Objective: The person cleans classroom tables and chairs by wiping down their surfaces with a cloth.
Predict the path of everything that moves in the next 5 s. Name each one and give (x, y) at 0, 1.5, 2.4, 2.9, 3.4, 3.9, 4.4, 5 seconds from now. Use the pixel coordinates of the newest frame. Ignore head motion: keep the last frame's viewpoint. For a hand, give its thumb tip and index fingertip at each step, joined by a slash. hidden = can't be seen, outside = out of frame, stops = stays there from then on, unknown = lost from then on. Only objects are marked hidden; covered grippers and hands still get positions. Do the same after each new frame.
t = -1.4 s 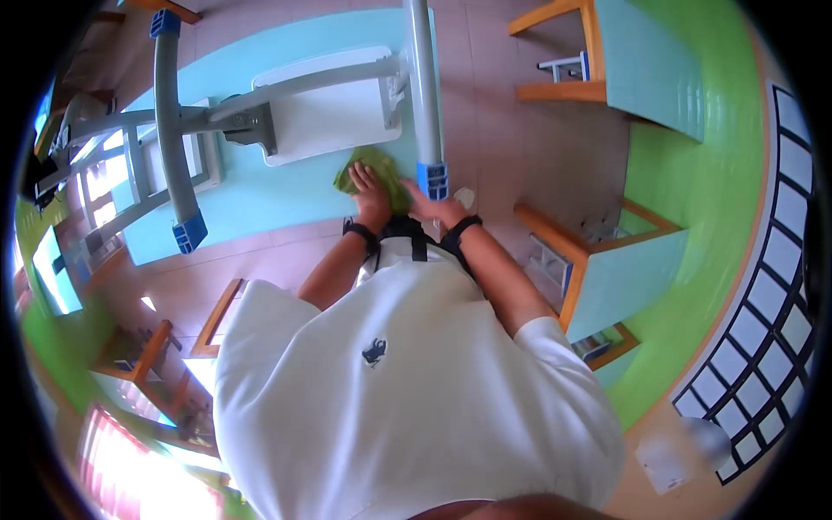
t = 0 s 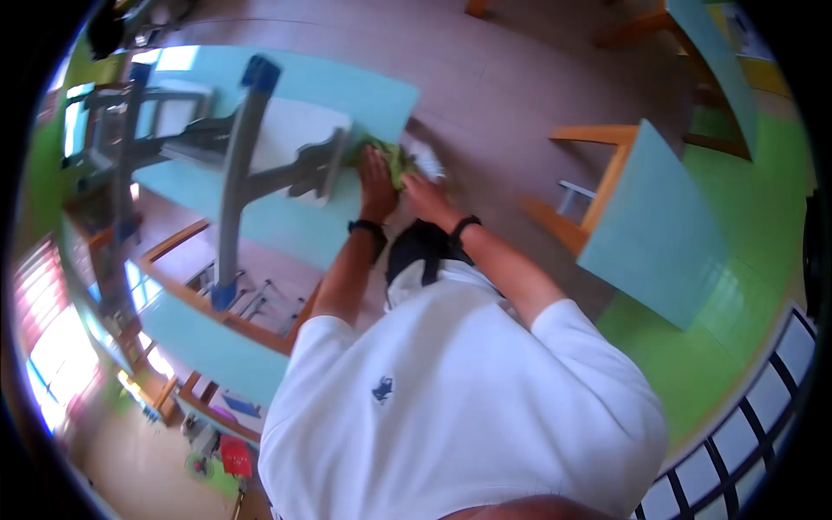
green cleaning cloth: (383, 159) (402, 46) outside outside outside outside outside outside
left hand: (392, 181)/(374, 153) (400, 57)/(392, 57) outside outside outside outside outside outside
right hand: (406, 190)/(403, 178) (425, 34)/(422, 33) outside outside outside outside outside outside

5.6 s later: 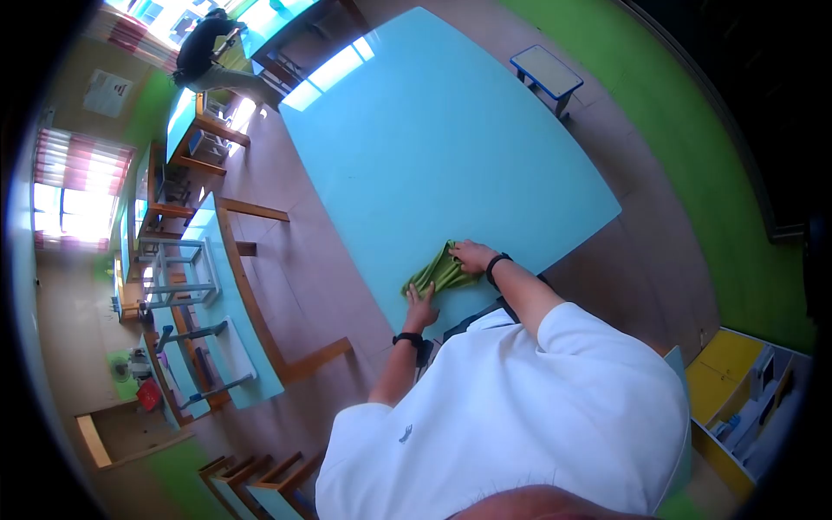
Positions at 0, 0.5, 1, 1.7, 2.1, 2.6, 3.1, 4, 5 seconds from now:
green cleaning cloth: (441, 272) (552, 217) (487, 261) (549, 242) (503, 268) (556, 205) (584, 186) (519, 117) (620, 218)
left hand: (439, 311)/(431, 283) (546, 254)/(548, 228) (483, 279)/(468, 271) (514, 250)/(514, 248) (476, 286)/(470, 277) (527, 259)/(509, 242) (525, 232)/(508, 228) (523, 239)/(505, 233) (629, 213)/(623, 216)
right hand: (464, 268)/(451, 256) (571, 225)/(568, 201) (520, 265)/(507, 244) (575, 245)/(569, 222) (515, 264)/(520, 241) (558, 222)/(543, 207) (578, 201)/(573, 174) (527, 138)/(498, 120) (628, 216)/(616, 222)

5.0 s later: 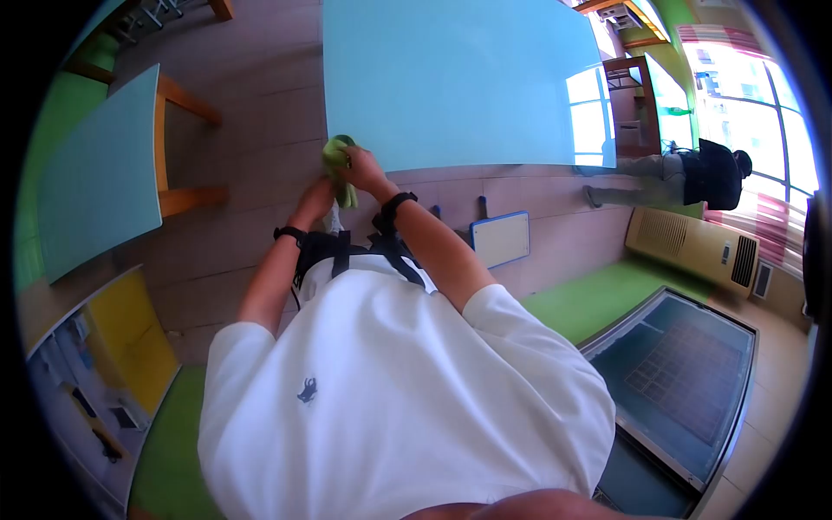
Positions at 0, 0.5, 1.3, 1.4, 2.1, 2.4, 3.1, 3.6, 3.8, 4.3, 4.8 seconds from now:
green cleaning cloth: (339, 164) (365, 148) (386, 114) (389, 109) (499, 143) (474, 129) (551, 81) (583, 106) (589, 119) (567, 143) (538, 130)
left hand: (338, 185)/(337, 182) (356, 167)/(350, 151) (374, 110)/(355, 90) (376, 99)/(356, 86) (496, 142)/(486, 144) (465, 123)/(464, 114) (552, 119)/(555, 108) (572, 133)/(577, 126) (575, 133)/(578, 128) (551, 141)/(553, 135) (523, 145)/(519, 132)
right hand: (338, 167)/(339, 149) (355, 162)/(359, 151) (407, 154)/(389, 135) (407, 142)/(394, 122) (487, 158)/(491, 152) (465, 145)/(465, 136) (552, 101)/(550, 89) (584, 107)/(588, 103) (587, 122)/(595, 121) (561, 157)/(568, 148) (543, 142)/(539, 142)

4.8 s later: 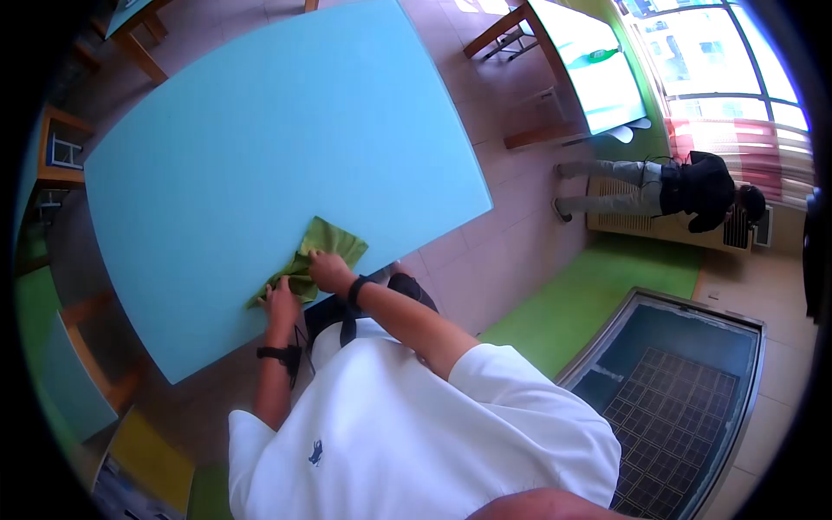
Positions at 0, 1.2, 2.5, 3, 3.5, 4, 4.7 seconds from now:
green cleaning cloth: (312, 257) (441, 205) (230, 285) (299, 202) (311, 262) (214, 333) (205, 333)
left hand: (290, 299)/(284, 279) (437, 239)/(445, 224) (252, 321)/(225, 308) (293, 246)/(287, 235) (288, 270)/(282, 265) (218, 339)/(212, 337) (198, 352)/(202, 351)
right hand: (318, 276)/(319, 273) (450, 231)/(459, 209) (263, 276)/(258, 273) (328, 180)/(328, 177) (360, 245)/(368, 244) (216, 328)/(212, 312) (223, 355)/(200, 346)

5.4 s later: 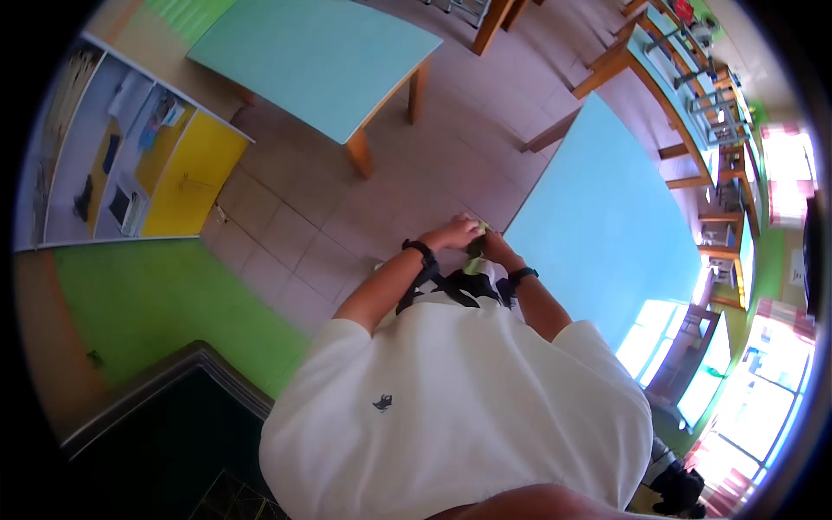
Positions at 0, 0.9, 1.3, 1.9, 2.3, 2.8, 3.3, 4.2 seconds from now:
green cleaning cloth: (476, 247) (292, 136) (301, 106) (309, 94) (260, 67) (300, 70) (342, 49) (311, 16)
left hand: (482, 232)/(477, 229) (282, 147)/(278, 138) (289, 116)/(290, 101) (287, 94)/(297, 73) (245, 75)/(244, 61) (295, 77)/(292, 60) (339, 44)/(355, 28) (320, 17)/(332, 3)
right hand: (480, 241)/(479, 234) (312, 124)/(308, 111) (317, 118)/(312, 116) (316, 114)/(323, 116) (273, 90)/(275, 81) (324, 78)/(334, 65) (335, 72)/(348, 63) (339, 75)/(352, 67)

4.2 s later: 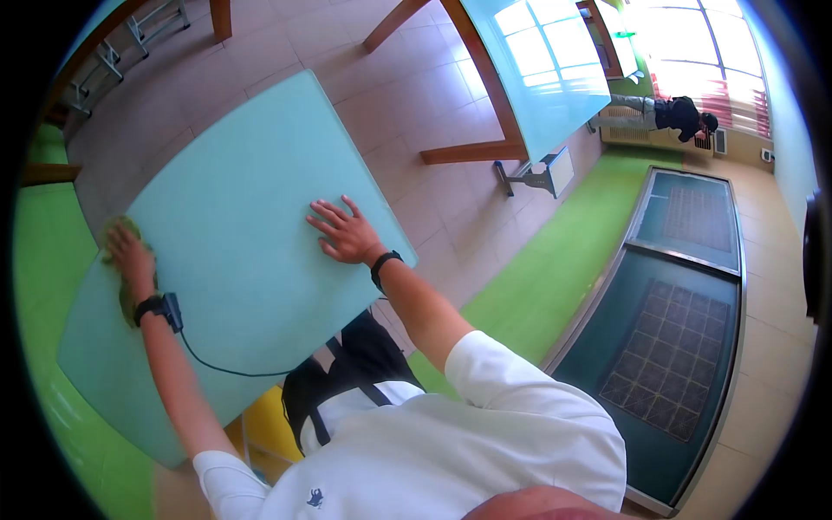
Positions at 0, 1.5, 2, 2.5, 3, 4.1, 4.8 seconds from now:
green cleaning cloth: (130, 266) (233, 299) (284, 341) (241, 365) (256, 363) (409, 253) (361, 264)
left hand: (134, 249)/(116, 223) (247, 334)/(213, 312) (268, 367)/(257, 340) (223, 373)/(204, 356) (238, 359)/(214, 362) (416, 259)/(392, 252) (393, 255)/(362, 254)
right hand: (323, 240)/(311, 217) (265, 315)/(260, 287) (329, 345)/(312, 323) (270, 378)/(255, 370) (284, 358)/(272, 354) (448, 225)/(438, 218) (396, 268)/(373, 277)

